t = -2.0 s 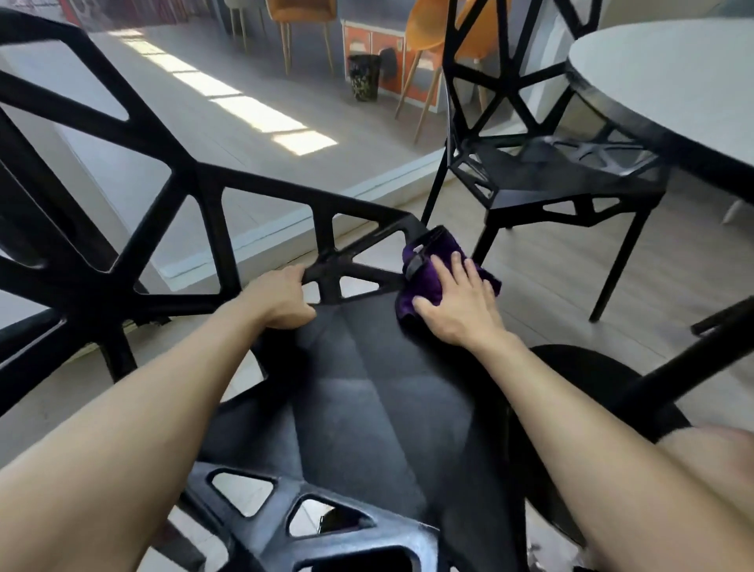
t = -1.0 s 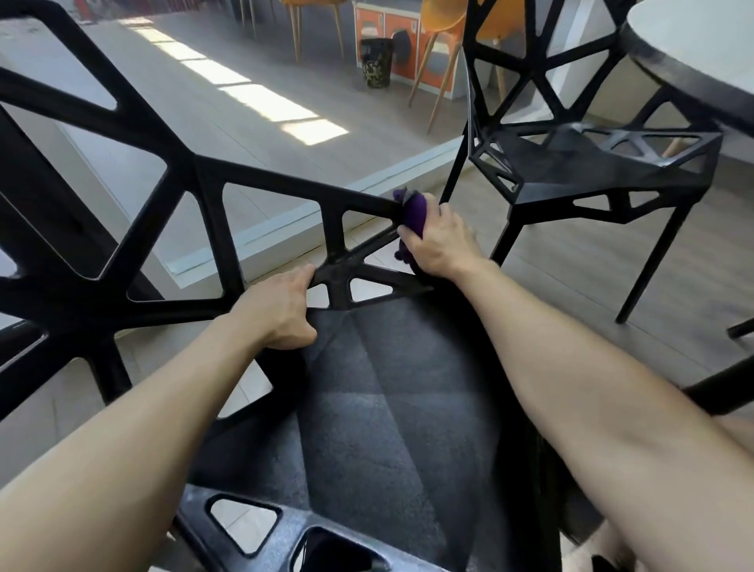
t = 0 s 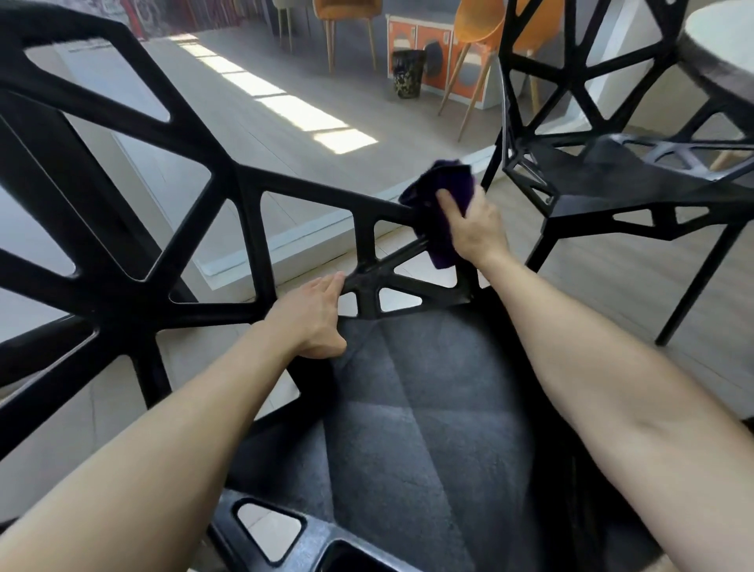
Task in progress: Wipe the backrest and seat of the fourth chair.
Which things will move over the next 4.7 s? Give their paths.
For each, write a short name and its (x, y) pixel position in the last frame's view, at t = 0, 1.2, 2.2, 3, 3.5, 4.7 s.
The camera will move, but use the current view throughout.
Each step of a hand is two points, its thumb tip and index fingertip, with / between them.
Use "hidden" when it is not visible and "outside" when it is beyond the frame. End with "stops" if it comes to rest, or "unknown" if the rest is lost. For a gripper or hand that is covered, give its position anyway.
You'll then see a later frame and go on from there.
purple cleaning cloth: (442, 206) (236, 166) (236, 170) (381, 242) (333, 203) (298, 304)
left hand: (333, 336)/(339, 269) (211, 280)/(183, 257) (196, 275)/(179, 252) (243, 276)/(223, 201) (259, 295)/(259, 266) (245, 334)/(238, 316)
right hand: (435, 196)/(457, 199) (230, 180)/(250, 167) (232, 178)/(244, 176) (380, 244)/(385, 242) (357, 241)/(317, 194) (286, 354)/(258, 328)

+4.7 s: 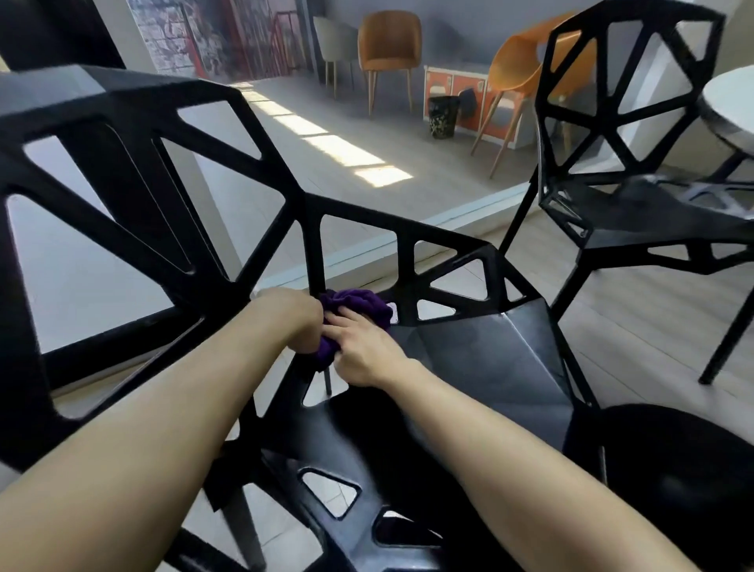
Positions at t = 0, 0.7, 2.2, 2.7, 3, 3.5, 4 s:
purple cleaning cloth: (352, 316) (407, 301) (530, 308) (536, 314) (544, 352) (548, 354) (517, 492)
left hand: (309, 338)/(302, 324) (317, 337)/(321, 316) (407, 380)/(424, 302) (498, 458)/(471, 364) outside/(478, 501) outside/(455, 502) outside/(444, 529)
right hand: (341, 359)/(316, 336) (412, 335)/(391, 302) (512, 334)/(513, 304) (510, 322)/(507, 303) (532, 375)/(518, 348) (538, 366)/(525, 337) (520, 549)/(477, 514)

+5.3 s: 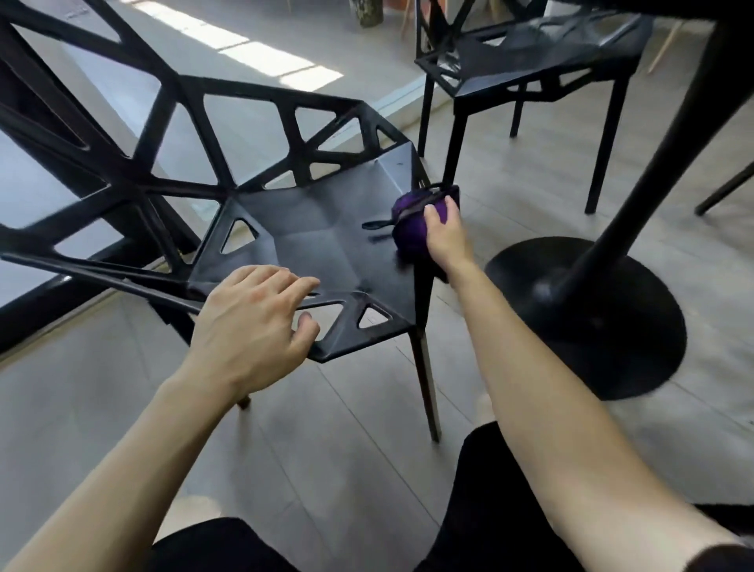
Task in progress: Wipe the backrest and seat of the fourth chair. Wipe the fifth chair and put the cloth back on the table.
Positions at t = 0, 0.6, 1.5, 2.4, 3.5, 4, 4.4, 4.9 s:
purple cleaning cloth: (421, 221) (333, 247) (234, 260) (327, 271) (480, 389) hidden hidden hidden
left hand: (301, 312)/(306, 288) (203, 270)/(211, 247) (128, 259)/(148, 267) (180, 304)/(119, 305) (228, 439)/(217, 399) unknown
right hand: (424, 207)/(442, 201) (311, 276)/(303, 255) (231, 283)/(220, 263) (321, 305)/(314, 274) (501, 458)/(510, 392) unknown

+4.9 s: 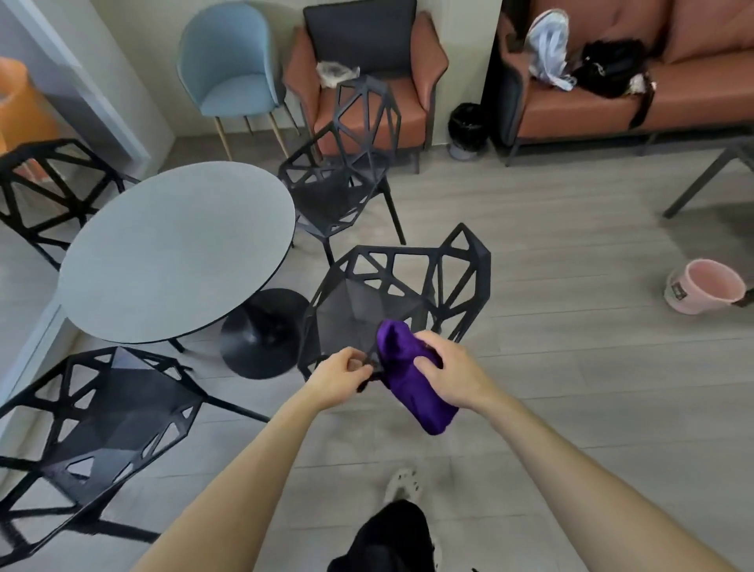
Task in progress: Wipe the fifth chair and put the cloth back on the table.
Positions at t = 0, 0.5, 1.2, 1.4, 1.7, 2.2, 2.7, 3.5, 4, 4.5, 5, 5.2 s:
purple cleaning cloth: (412, 375) (470, 252) (434, 182) (429, 180) (401, 176) (358, 155) (401, 169) (412, 181) (413, 181) (420, 195) (369, 248) (359, 282)
left hand: (372, 366)/(367, 363) (449, 244)/(448, 240) (414, 177)/(390, 186) (414, 180)/(381, 174) (387, 184)/(372, 175) (346, 182)/(332, 184) (395, 187)/(383, 188) (414, 185)/(427, 197) (401, 181)/(409, 186) (419, 205)/(413, 199) (439, 250)/(450, 255) (441, 250)/(453, 252)
right hand: (419, 360)/(410, 343) (469, 251)/(468, 220) (457, 170)/(450, 156) (438, 160)/(434, 153) (404, 149)/(396, 152) (345, 118)/(335, 115) (380, 152)/(380, 158) (395, 180)/(394, 179) (393, 177)/(394, 186) (421, 186)/(395, 203) (364, 250)/(358, 256) (356, 281)/(356, 284)

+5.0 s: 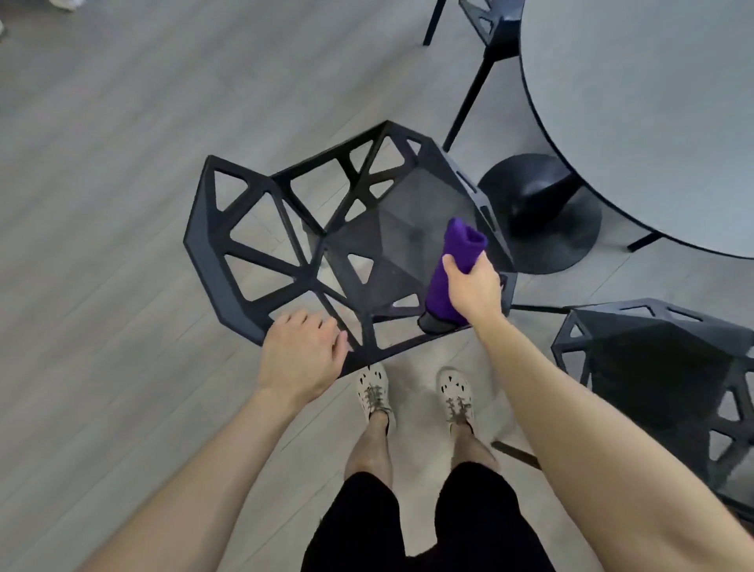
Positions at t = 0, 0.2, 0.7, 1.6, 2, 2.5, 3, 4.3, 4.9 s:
purple cleaning cloth: (454, 274) (434, 238) (410, 266) (406, 245) (412, 281) (358, 264) (394, 294) outside outside
left hand: (340, 329)/(323, 341) (337, 331)/(321, 348) (335, 332)/(330, 354) (393, 326)/(383, 332) (398, 325)/(388, 332) (354, 340)/(349, 324) (348, 344)/(349, 331) outside/(732, 221) outside
right hand: (451, 254)/(457, 251) (438, 234)/(435, 234) (409, 285)/(399, 268) (405, 260)/(398, 237) (420, 281)/(415, 288) (355, 278)/(340, 257) (405, 294)/(394, 297) outside outside

